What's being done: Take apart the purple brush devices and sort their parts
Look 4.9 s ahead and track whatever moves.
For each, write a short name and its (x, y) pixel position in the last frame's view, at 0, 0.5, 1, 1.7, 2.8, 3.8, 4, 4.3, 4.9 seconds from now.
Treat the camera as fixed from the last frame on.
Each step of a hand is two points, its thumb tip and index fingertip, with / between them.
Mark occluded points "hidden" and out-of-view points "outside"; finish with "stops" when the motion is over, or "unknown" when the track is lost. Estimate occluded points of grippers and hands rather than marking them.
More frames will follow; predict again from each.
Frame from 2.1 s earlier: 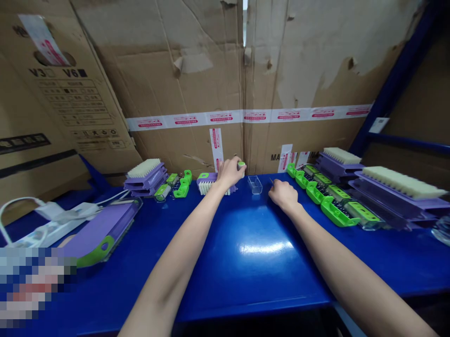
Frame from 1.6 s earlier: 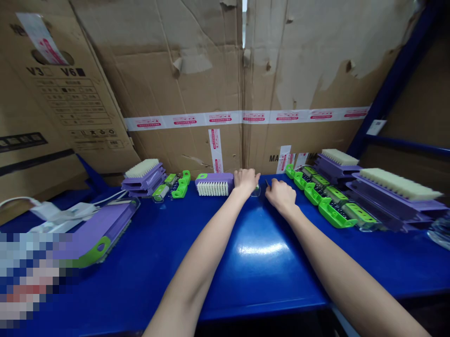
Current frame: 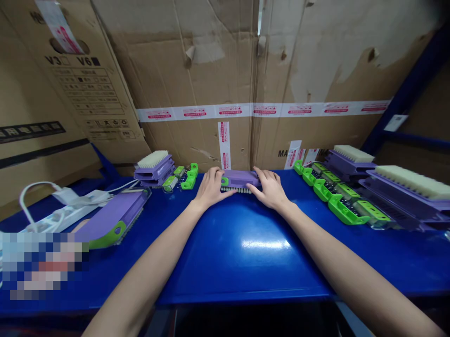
green end cap: (224, 182) (223, 188) hidden hidden (219, 183) (214, 183) stops
small green-topped insert: hidden hidden hidden hidden hidden hidden (219, 163) (220, 157) (244, 148)
clear toothed plastic strip: hidden hidden hidden hidden hidden hidden (208, 163) (207, 161) (230, 157)
left hand: (234, 190)/(225, 171) (232, 189)/(228, 168) (233, 190)/(231, 171) (234, 194)/(231, 168) (229, 194)/(222, 175) (215, 172)/(214, 174) (207, 165)/(206, 169) (204, 161)/(204, 166) (219, 162)/(220, 166)
right hand: (248, 183)/(253, 168) (249, 189)/(252, 168) (253, 190)/(246, 166) (253, 190)/(250, 163) (254, 191)/(252, 162) (251, 187)/(261, 162) (250, 184)/(263, 161) (243, 189)/(252, 165) (244, 187)/(243, 184)

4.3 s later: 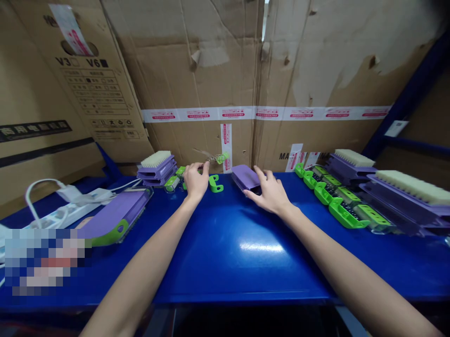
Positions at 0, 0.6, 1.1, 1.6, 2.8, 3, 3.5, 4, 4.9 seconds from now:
purple brush body with white bristles: (247, 179) (241, 177) (241, 172) stops
small green-topped insert: (222, 158) (247, 150) (257, 169) (257, 171) (257, 172) (256, 173) (263, 169) (265, 179) (264, 178)
clear toothed plastic strip: (210, 162) (232, 159) (238, 169) (236, 174) (239, 177) (238, 180) (224, 174) (226, 175) hidden
left hand: (207, 162)/(207, 167) (222, 163)/(222, 167) (224, 166)/(226, 173) (224, 163)/(225, 176) (233, 170)/(230, 182) (231, 170)/(228, 183) (221, 170)/(219, 182) (223, 169)/(221, 182) (224, 166)/(223, 179)
right hand: (245, 191)/(254, 167) (245, 188)/(244, 186) (248, 186)/(249, 174) (253, 180)/(257, 177) (255, 176)/(261, 172) (253, 179)/(257, 171) (262, 174)/(263, 171) (271, 180)/(268, 179) (267, 184)/(266, 176)

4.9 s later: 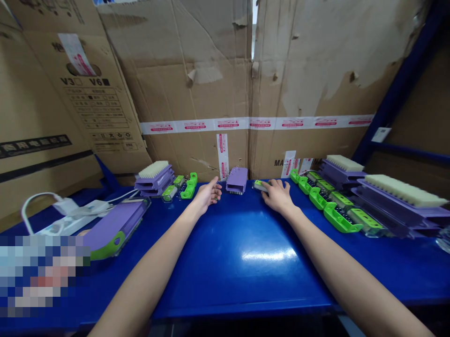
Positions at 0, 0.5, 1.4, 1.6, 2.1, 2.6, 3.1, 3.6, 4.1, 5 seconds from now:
small green-topped insert: (260, 185) (258, 189) (243, 195) (240, 194) (249, 190) (249, 191) (249, 191) (256, 190) (255, 189) (255, 181)
left hand: (220, 175)/(220, 187) (220, 175)/(221, 184) (222, 173)/(223, 183) (230, 176)/(230, 186) (225, 177)/(226, 185) (231, 194)/(227, 193) (231, 198)/(225, 198) (229, 198)/(223, 197) (231, 198)/(223, 197) (233, 198)/(224, 189)
right hand: (263, 191)/(262, 183) (260, 193)/(259, 188) (244, 200)/(242, 193) (242, 199)/(238, 192) (255, 195)/(249, 188) (254, 195)/(250, 189) (255, 195)/(251, 189) (260, 193)/(257, 188) (260, 193)/(256, 188) (259, 186)/(256, 179)

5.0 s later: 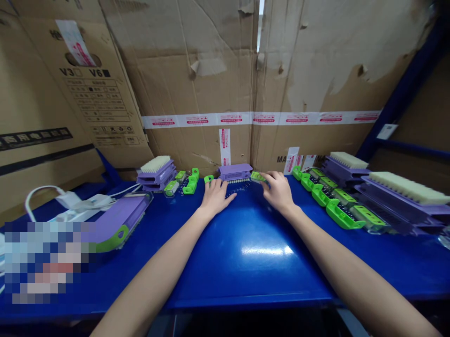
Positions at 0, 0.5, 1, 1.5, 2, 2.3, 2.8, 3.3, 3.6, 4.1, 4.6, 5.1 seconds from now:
small green-topped insert: (258, 177) (245, 186) (239, 185) (201, 200) (175, 202) (168, 198) (166, 197) (164, 201) stops
clear toothed plastic strip: (239, 189) (239, 189) (239, 189) (239, 189) (239, 189) (239, 189) (239, 189) (239, 189) (242, 190) (229, 194) (209, 201) (188, 207)
left hand: (235, 193)/(227, 185) (244, 195)/(247, 180) (238, 195)/(237, 179) (200, 209)/(199, 199) (173, 209)/(171, 200) (167, 204)/(163, 202) (166, 203)/(163, 202) (195, 199)/(189, 191) (235, 197)/(231, 187) (220, 208)/(217, 206) (175, 209)/(171, 210) (169, 203)/(174, 204)
right hand: (262, 182)/(259, 175) (249, 190)/(243, 174) (249, 189)/(247, 174) (251, 195)/(248, 187) (251, 196)/(248, 188) (251, 197)/(247, 188) (251, 197)/(247, 189) (251, 196)/(247, 189) (256, 189)/(253, 184) stops

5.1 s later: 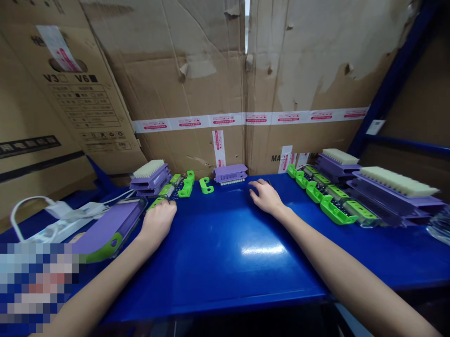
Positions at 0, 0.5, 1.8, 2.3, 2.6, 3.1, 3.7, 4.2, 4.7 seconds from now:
green end cap: (205, 185) (205, 185) (177, 206) (180, 203) stops
clear toothed plastic strip: (189, 209) (158, 221) stops
left hand: (163, 208)/(169, 209) (196, 196)/(197, 191) (171, 212)/(167, 215) (176, 207)/(172, 210) (169, 210)/(165, 209) (159, 227)/(153, 228) (167, 218)/(150, 217) (153, 213)/(148, 218) (148, 215)/(150, 210)

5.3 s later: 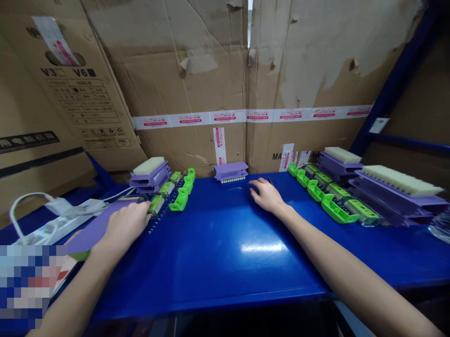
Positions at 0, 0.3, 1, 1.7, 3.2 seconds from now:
purple brush device with green cap and clear cover: (100, 226) (100, 226) (100, 226) (112, 225) (114, 224)
left hand: (149, 212)/(148, 209) (148, 210)/(152, 205) (157, 210)/(158, 200) (136, 208)/(115, 198) (136, 206)/(116, 204)

